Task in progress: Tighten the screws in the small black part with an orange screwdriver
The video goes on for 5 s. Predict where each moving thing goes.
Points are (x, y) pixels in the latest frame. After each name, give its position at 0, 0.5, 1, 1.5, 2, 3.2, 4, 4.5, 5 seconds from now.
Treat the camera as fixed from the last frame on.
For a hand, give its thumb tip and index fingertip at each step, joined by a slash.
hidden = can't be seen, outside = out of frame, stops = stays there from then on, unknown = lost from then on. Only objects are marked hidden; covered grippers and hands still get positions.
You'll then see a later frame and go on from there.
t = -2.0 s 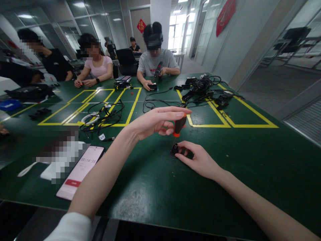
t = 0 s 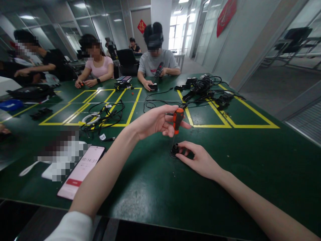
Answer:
left hand: (182, 106)/(182, 120) (191, 120)/(185, 126) (190, 117)/(190, 117) (182, 105)/(184, 122) (189, 115)/(185, 125) (182, 107)/(188, 119) (189, 114)/(191, 120) (181, 104)/(183, 122) (189, 116)/(187, 120)

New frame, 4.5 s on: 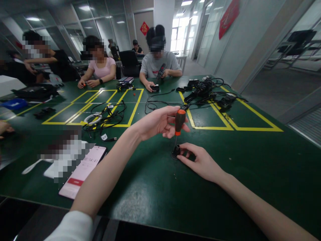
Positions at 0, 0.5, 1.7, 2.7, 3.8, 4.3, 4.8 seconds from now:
left hand: (183, 105)/(185, 123) (191, 117)/(189, 121) (185, 117)/(169, 122) (180, 122)/(189, 118) (183, 125)/(192, 122) (185, 126)/(192, 123) (182, 126)/(195, 124)

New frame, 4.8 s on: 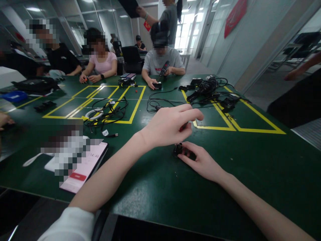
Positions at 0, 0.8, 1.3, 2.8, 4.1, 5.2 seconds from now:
left hand: (185, 124)/(199, 123) (188, 122)/(205, 117) (189, 121)/(209, 111) (191, 126)/(206, 121) (188, 122)/(211, 110) (189, 122)/(209, 114)

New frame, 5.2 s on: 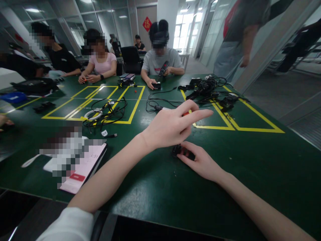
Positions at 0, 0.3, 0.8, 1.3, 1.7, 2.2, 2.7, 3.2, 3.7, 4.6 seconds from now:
orange and black screwdriver: (184, 129) (183, 133) (183, 132) (182, 133) (183, 133) (183, 131) (182, 131) (180, 127) (178, 123) (177, 126)
left hand: (187, 122)/(207, 113) (187, 126)/(205, 118) (189, 125)/(205, 118) (187, 123)/(204, 118) (186, 125)/(203, 118) (186, 125)/(202, 118) (185, 123)/(202, 117) (184, 122)/(203, 116) (187, 120)/(202, 120) (185, 111)/(190, 117)

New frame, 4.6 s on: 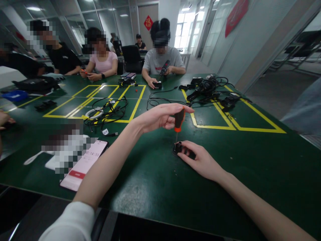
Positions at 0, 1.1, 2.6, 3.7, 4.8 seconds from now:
orange and black screwdriver: (178, 125) (178, 131) (179, 128) (184, 130) (185, 130)
left hand: (187, 109)/(191, 116) (183, 116)/(181, 124) (189, 111)/(182, 121) (183, 138)/(183, 139) (182, 146)/(180, 145)
right hand: (179, 152)/(174, 148) (179, 153)/(176, 150) (181, 144)/(181, 136) (175, 140)/(179, 144) (177, 142)/(172, 128)

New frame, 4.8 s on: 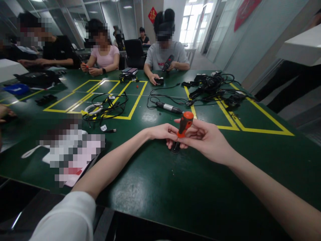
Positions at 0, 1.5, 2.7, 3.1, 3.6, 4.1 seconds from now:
orange and black screwdriver: (184, 129) (205, 121) (183, 138) (191, 127) (186, 133) (187, 137)
small black plastic housing: (176, 146) (178, 143) (179, 144) (179, 141) (179, 141) (180, 137)
left hand: (181, 145)/(179, 144) (177, 139)/(183, 142) (176, 151)/(179, 143) (176, 153)/(185, 144) (175, 152)/(182, 143) (175, 146)/(179, 137)
right hand: (175, 141)/(170, 126) (186, 129)/(181, 124) (182, 145)/(189, 146) (181, 137)/(190, 140) (187, 138)/(188, 139) (185, 141)/(183, 135)

